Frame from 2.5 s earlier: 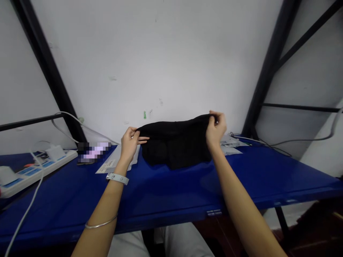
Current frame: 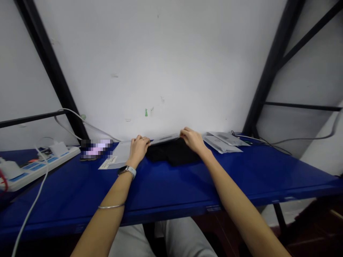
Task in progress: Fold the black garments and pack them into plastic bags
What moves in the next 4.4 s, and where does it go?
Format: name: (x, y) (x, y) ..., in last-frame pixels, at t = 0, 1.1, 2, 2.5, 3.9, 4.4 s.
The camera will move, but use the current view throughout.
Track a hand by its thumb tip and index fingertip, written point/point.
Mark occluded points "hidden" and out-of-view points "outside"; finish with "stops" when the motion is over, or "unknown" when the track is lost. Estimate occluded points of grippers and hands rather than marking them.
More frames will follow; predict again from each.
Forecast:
black garment: hidden hidden (190, 139) (184, 140) (177, 141) (178, 133)
translucent plastic bag: (165, 139) (169, 141) (126, 150) (129, 151) (123, 152) (123, 152)
left hand: (152, 144)/(152, 145) (166, 145)/(167, 142) (114, 160)/(118, 156) (135, 147)/(136, 143) (148, 135)/(145, 130) (137, 123)/(137, 118)
right hand: (182, 136)/(179, 138) (177, 144)/(172, 141) (193, 134)/(187, 131) (188, 135)/(181, 132) (212, 120)/(207, 117) (226, 111)/(224, 106)

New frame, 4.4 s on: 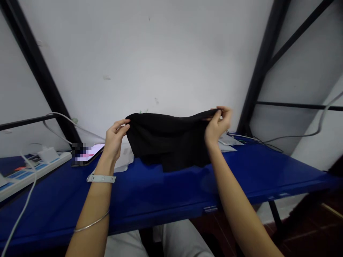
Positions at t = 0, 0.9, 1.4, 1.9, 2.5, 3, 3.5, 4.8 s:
black garment: (170, 136) (163, 158) stops
translucent plastic bag: (229, 140) (222, 137) (220, 130) (153, 144) (158, 145) (160, 143) (159, 142) (159, 141)
left hand: (130, 126)/(130, 121) (146, 151)/(147, 148) (146, 152)/(147, 149) (146, 152)/(147, 150) (160, 152)/(163, 151) (156, 146)/(157, 148) (148, 142)/(150, 144) (154, 145)/(160, 136)
right hand: (219, 112)/(217, 106) (219, 142)/(221, 137) (229, 129)/(228, 127) (164, 150)/(161, 149) (164, 150)/(163, 153) (172, 143)/(170, 145) (175, 142)/(173, 141) (176, 146)/(164, 140)

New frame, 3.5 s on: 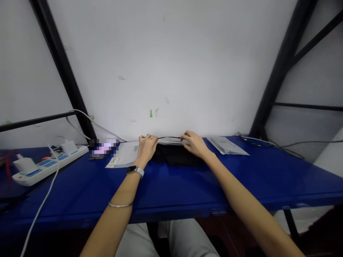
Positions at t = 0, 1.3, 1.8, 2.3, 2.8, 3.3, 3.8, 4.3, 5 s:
black garment: hidden (180, 143) (189, 129) (189, 140) (178, 149) (184, 148) (180, 143) (182, 136) (179, 157)
translucent plastic bag: (170, 141) (170, 139) (141, 131) (136, 139) (130, 151) stops
left hand: (158, 141)/(159, 143) (164, 144)/(170, 135) (126, 131)/(128, 126) unknown
right hand: (184, 142)/(181, 140) (185, 145)/(173, 139) (192, 134)/(191, 131) (197, 143)/(182, 134) (207, 149)/(194, 150) (201, 149)/(198, 149) (208, 123)/(205, 122) (215, 117)/(214, 109) (220, 148)/(218, 141)

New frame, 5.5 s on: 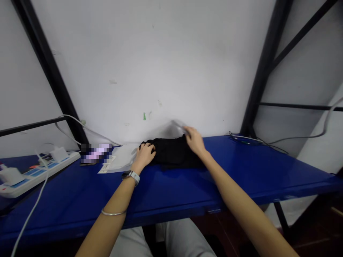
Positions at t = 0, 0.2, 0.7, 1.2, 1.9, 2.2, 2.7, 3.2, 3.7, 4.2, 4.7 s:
black garment: hidden hidden hidden hidden hidden hidden hidden (177, 139) (186, 142) (180, 146) (176, 147)
translucent plastic bag: (181, 128) (163, 144) (164, 145) (165, 143) (161, 142) (162, 142) (172, 143) (160, 139) (128, 152) (130, 152) (125, 153)
left hand: (154, 152)/(155, 150) (154, 150)/(154, 151) (165, 149)/(166, 146) (163, 146)/(163, 147) (150, 141)/(152, 143) (151, 141)/(152, 143) (170, 148)/(172, 147) (145, 146)/(157, 139) (116, 158)/(125, 156) (124, 146)/(132, 142) (164, 153)/(169, 147)
right hand: (189, 136)/(184, 128) (178, 152)/(172, 144) (170, 149)/(168, 151) (171, 146)/(168, 147) (176, 144)/(171, 147) (175, 144)/(171, 146) (175, 148)/(174, 146) (180, 139)/(174, 135) (192, 138)/(183, 134) (185, 142)/(173, 137) (189, 147)/(187, 142)

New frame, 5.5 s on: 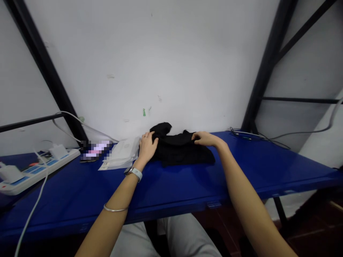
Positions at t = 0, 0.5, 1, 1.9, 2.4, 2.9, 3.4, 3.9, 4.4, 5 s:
black garment: (170, 138) (172, 142) (175, 142) (177, 136) (178, 137) (171, 148) (171, 148) (171, 148) (171, 148) (178, 158)
left hand: (156, 139)/(156, 133) (150, 142)/(152, 136) (152, 142)/(154, 141) (146, 120)/(143, 122) (153, 115)/(154, 112) (162, 147)/(162, 142) (161, 148)/(161, 142) (161, 148)/(161, 143) (161, 149)/(161, 143) (153, 144)/(153, 142)
right hand: (196, 143)/(192, 142) (197, 144)/(193, 141) (199, 139)/(197, 138) (234, 104)/(231, 101) (205, 110)/(205, 106) unknown

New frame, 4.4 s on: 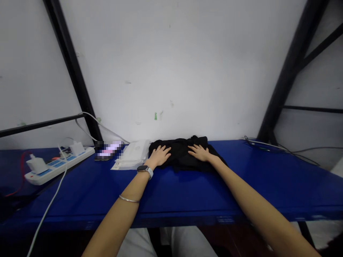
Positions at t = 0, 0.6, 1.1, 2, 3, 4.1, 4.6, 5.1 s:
black garment: (181, 153) (188, 164) (189, 162) (184, 156) (184, 158) (183, 156) stops
translucent plastic bag: (135, 151) (135, 151) (135, 151) (135, 151) (135, 151) (135, 151) (137, 153) (151, 148)
left hand: (171, 153)/(171, 148) (164, 149)/(163, 146) (159, 140)/(160, 143) (159, 150)/(156, 148) (177, 144)/(178, 149) (144, 143)/(146, 143) (146, 152)/(144, 154) (153, 144)/(153, 147)
right hand: (188, 151)/(188, 147) (206, 147)/(202, 140) (213, 140)/(213, 142) (195, 157)/(193, 154) (183, 148)/(193, 156) (199, 149)/(198, 143) (188, 173)/(182, 151) (189, 155)/(184, 149)

